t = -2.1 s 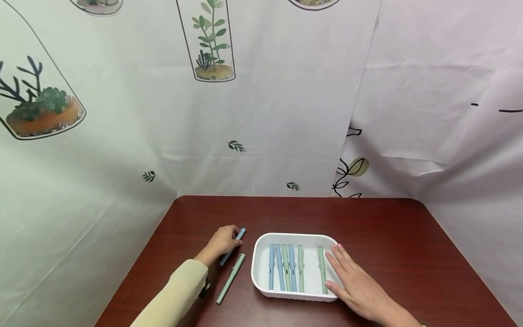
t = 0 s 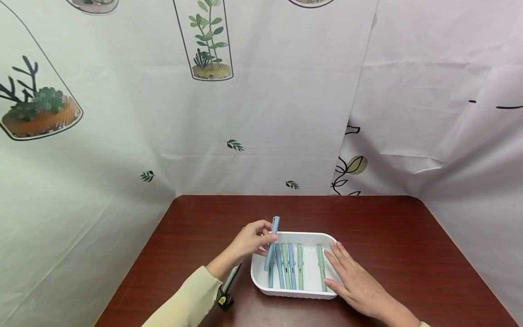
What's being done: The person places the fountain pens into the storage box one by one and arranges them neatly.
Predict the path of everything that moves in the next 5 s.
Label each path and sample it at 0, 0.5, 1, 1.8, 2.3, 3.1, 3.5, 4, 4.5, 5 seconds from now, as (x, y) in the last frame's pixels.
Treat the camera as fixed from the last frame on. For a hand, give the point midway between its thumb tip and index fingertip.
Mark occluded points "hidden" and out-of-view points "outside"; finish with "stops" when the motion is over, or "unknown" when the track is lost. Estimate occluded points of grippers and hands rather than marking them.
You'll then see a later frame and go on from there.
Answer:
blue fountain pen: (271, 243) (288, 248) (302, 257) (314, 265) stops
left hand: (273, 238) (289, 241) (302, 251) (313, 265) (311, 269) (298, 251) (285, 243) (257, 237) (238, 242) (229, 253)

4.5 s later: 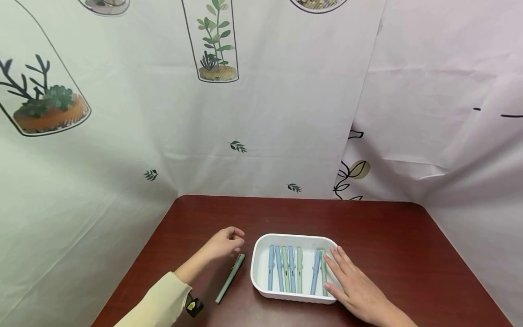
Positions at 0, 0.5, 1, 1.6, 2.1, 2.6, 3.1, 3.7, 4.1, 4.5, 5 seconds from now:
green fountain pen: (230, 278) (230, 278) (230, 278) (229, 277) (229, 264) (232, 254) (238, 249) (252, 245) (263, 245) (273, 248) (284, 252)
left hand: (239, 243) (230, 254) (231, 269) (230, 273) (230, 261) (231, 250) (237, 244) (250, 239) (261, 238) (272, 242) (284, 246)

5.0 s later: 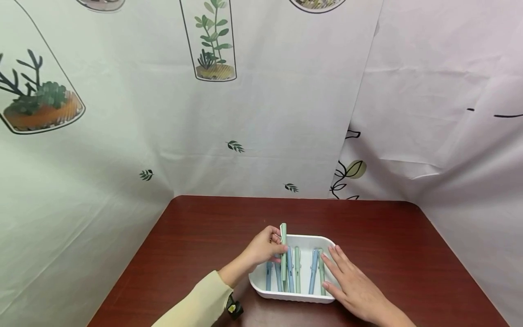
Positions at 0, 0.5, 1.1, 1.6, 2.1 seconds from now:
green fountain pen: (284, 252) (294, 258) (302, 264) (307, 267) (307, 269)
left hand: (282, 245) (295, 252) (302, 259) (307, 266) (306, 270)

